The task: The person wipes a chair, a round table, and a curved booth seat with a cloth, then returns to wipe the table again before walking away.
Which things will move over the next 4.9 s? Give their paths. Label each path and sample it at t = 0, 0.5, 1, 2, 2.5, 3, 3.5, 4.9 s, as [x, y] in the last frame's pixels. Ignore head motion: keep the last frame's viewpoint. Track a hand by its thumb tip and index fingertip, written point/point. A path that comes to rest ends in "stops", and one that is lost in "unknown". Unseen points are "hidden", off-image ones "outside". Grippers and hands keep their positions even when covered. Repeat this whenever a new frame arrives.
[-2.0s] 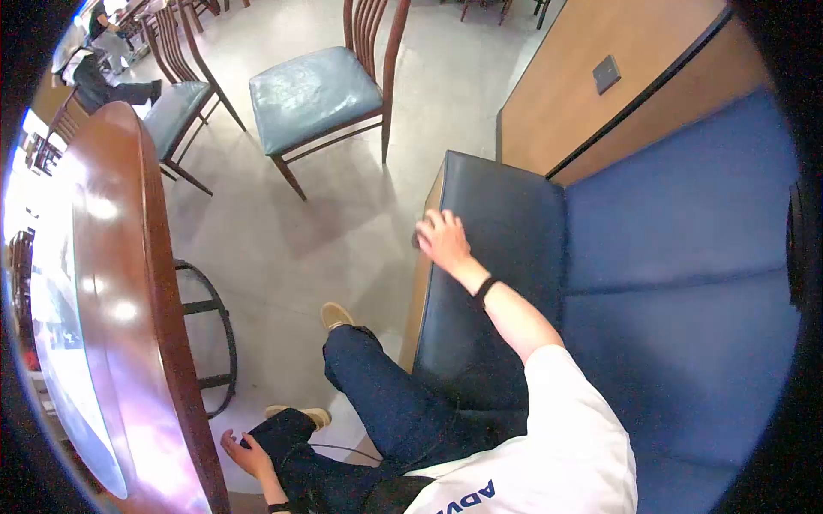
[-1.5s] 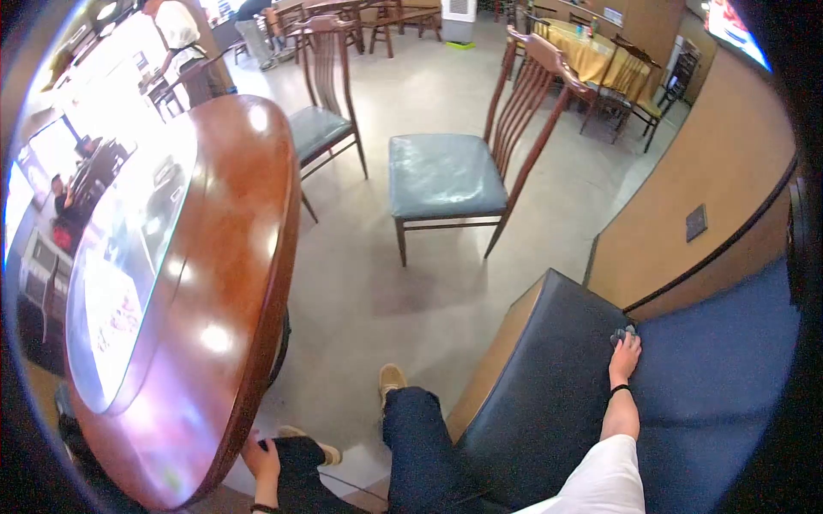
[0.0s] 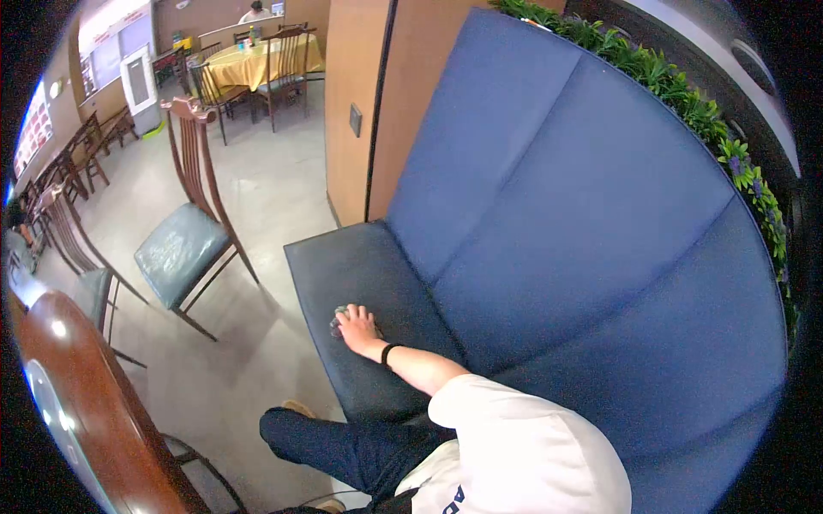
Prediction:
green-grey cleaning cloth: hidden [386, 371] [418, 399] [679, 183] [638, 139] [587, 141] [696, 152] [506, 288]

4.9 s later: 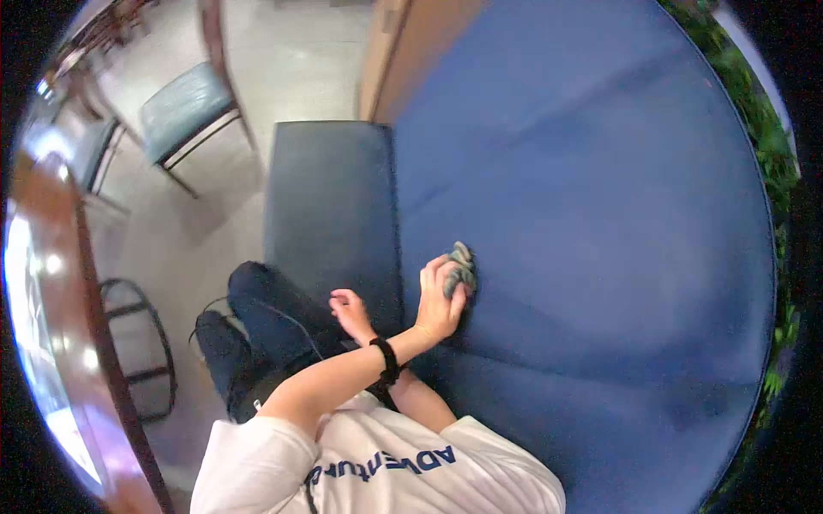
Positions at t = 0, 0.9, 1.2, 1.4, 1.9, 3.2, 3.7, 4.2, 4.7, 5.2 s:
green-grey cleaning cloth: [459, 274] [414, 326] [127, 381] [103, 449] [133, 501] [88, 321] [107, 449] outside outside [135, 511]
left hand: [466, 288]/[458, 266] [424, 308]/[434, 297] [130, 394]/[127, 367] [110, 451]/[100, 449] [129, 500]/[126, 504] [98, 328]/[83, 317] [103, 448]/[94, 449] outside unknown
right hand: [330, 299]/[332, 292] [273, 320]/[273, 312] [311, 261]/[311, 259] [224, 293]/[224, 285] [174, 392]/[170, 387] [208, 392]/[207, 387] [216, 394]/[215, 389] [219, 397]/[219, 391] [231, 383]/[233, 378] [228, 388]/[230, 384]

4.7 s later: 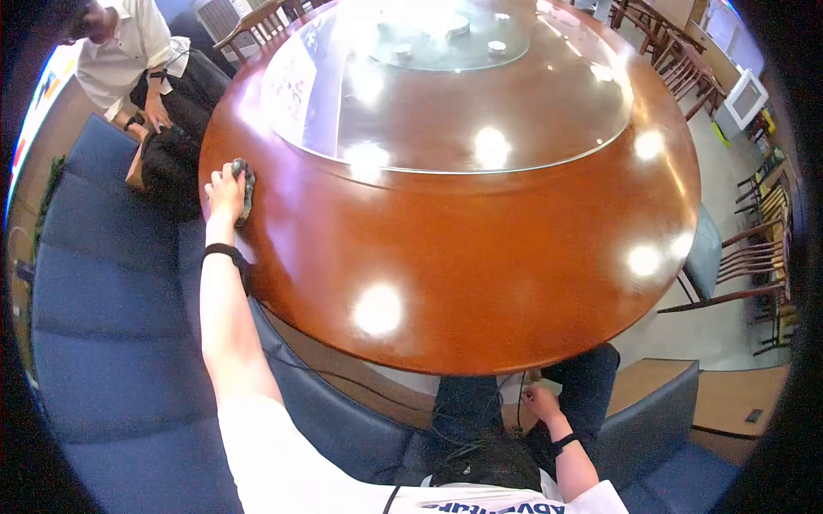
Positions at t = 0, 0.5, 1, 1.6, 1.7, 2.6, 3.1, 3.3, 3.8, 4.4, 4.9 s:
green-grey cleaning cloth: [242, 190] [264, 202] [478, 288] [636, 277] [629, 298] [688, 381] [702, 346] [711, 351] [659, 446] [740, 301] [678, 250]
wooden chair with blue-grey cushion: [720, 263] [720, 263] [720, 263] [720, 263] [720, 263] [734, 256] [722, 222] [714, 217] [719, 220] [740, 210] [740, 210]
left hand: [243, 174]/[232, 164] [268, 182]/[257, 169] [488, 281]/[482, 253] [650, 289]/[628, 254] [638, 306]/[618, 277] [693, 360]/[677, 371] [715, 335]/[690, 350] [724, 331]/[695, 349] [675, 432]/[642, 454] [749, 261]/[718, 267] [646, 368]/[612, 355]
right hand: [522, 397]/[524, 395] [517, 395]/[516, 391] [541, 409]/[537, 401] [703, 307]/[697, 305] [746, 295]/[738, 294] [789, 262]/[790, 257] [777, 224]/[778, 215] [769, 216]/[770, 208] [767, 220]/[770, 212] [753, 256]/[736, 235] [682, 274]/[675, 215]

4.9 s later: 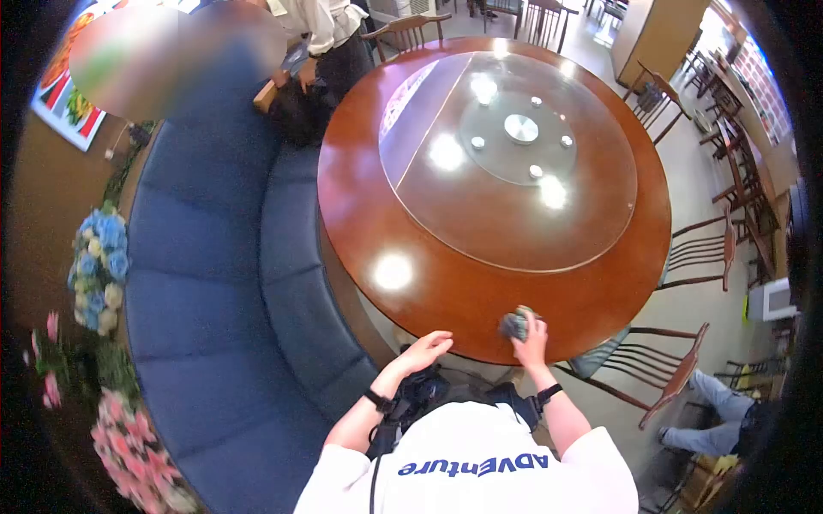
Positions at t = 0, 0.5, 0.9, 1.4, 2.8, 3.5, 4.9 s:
green-grey cleaning cloth: [517, 325] [515, 318] [511, 316] [390, 249] [382, 247] [382, 243] [368, 82]
left hand: [450, 342]/[450, 335] [292, 354]/[292, 359] [309, 321]/[311, 324] [278, 215]/[278, 218] [129, 85]/[143, 76] [298, 205]/[308, 194] [365, 91]/[371, 79]
right hand: [514, 338]/[525, 310] [498, 321]/[529, 309] [499, 316]/[522, 310] [376, 258]/[399, 241] [371, 260]/[388, 239] [372, 260]/[388, 240] [345, 197]/[353, 201]

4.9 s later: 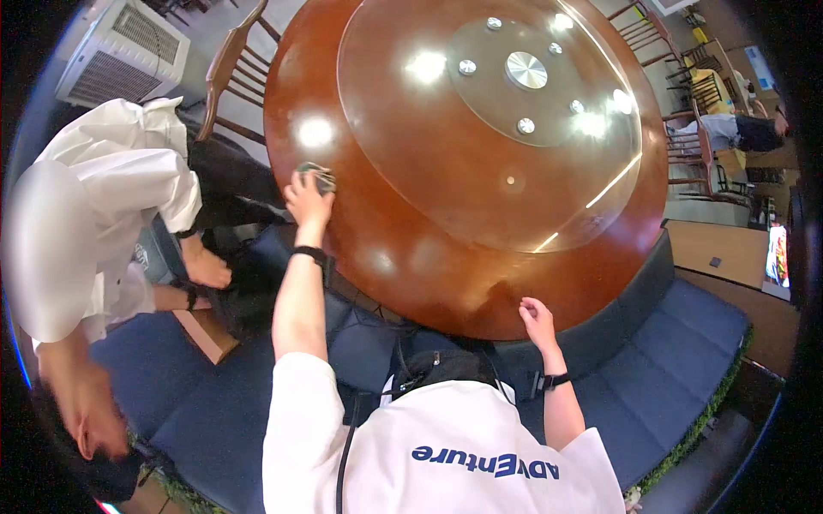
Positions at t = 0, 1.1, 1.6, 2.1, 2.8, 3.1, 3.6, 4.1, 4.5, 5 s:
green-grey cleaning cloth: [316, 180] [374, 198] [308, 106] [384, 207] [291, 130] [311, 194] [400, 268] [494, 302] [505, 295] [628, 236]
left hand: [330, 195]/[313, 172] [378, 225]/[376, 193] [319, 109]/[301, 96] [394, 232]/[392, 202] [303, 137]/[285, 124] [325, 202]/[304, 187] [414, 282]/[396, 262] [504, 311]/[491, 293] [512, 298]/[496, 288] [630, 242]/[625, 227]
right hand: [520, 307]/[523, 299] [531, 286]/[532, 278] [556, 320]/[558, 315] [535, 291]/[536, 285] [551, 318]/[554, 311] [552, 315]/[554, 309] [572, 314]/[572, 307] [625, 296]/[623, 291] [640, 303]/[637, 300] [685, 294]/[682, 293]

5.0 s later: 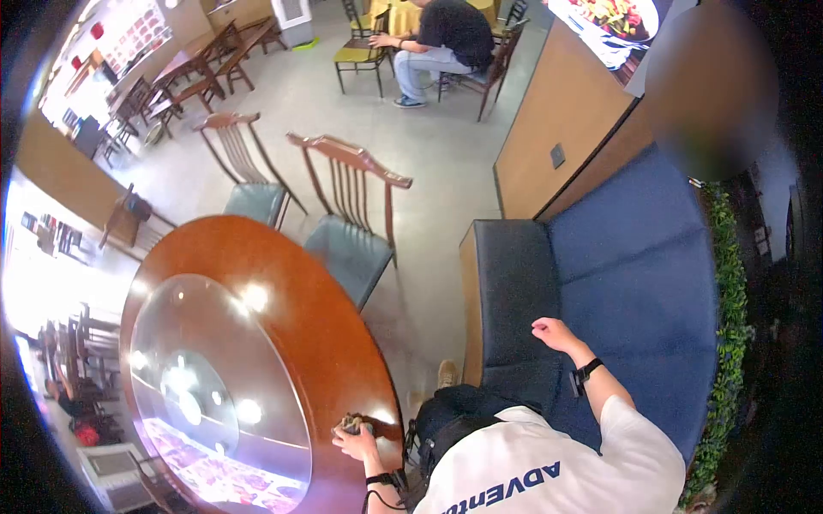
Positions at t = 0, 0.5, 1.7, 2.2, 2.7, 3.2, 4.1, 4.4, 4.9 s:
green-grey cleaning cloth: [354, 425] [385, 246] [406, 91] [486, 72] [538, 65] [573, 64] [619, 58] [616, 61] [611, 33]
left hand: [362, 426]/[338, 428] [394, 248]/[385, 239] [402, 85]/[405, 88] [439, 56]/[438, 61] [525, 52]/[522, 56] [578, 63]/[575, 68] [621, 57]/[618, 59] [619, 61]/[614, 63] [612, 32]/[608, 33]
right hand: [533, 331]/[533, 325] [539, 241]/[540, 241] [479, 69]/[479, 72] [519, 72]/[519, 77] [582, 97]/[582, 100] [635, 114]/[634, 115] [680, 111]/[679, 114] [668, 83]/[668, 85] [650, 70]/[650, 72]

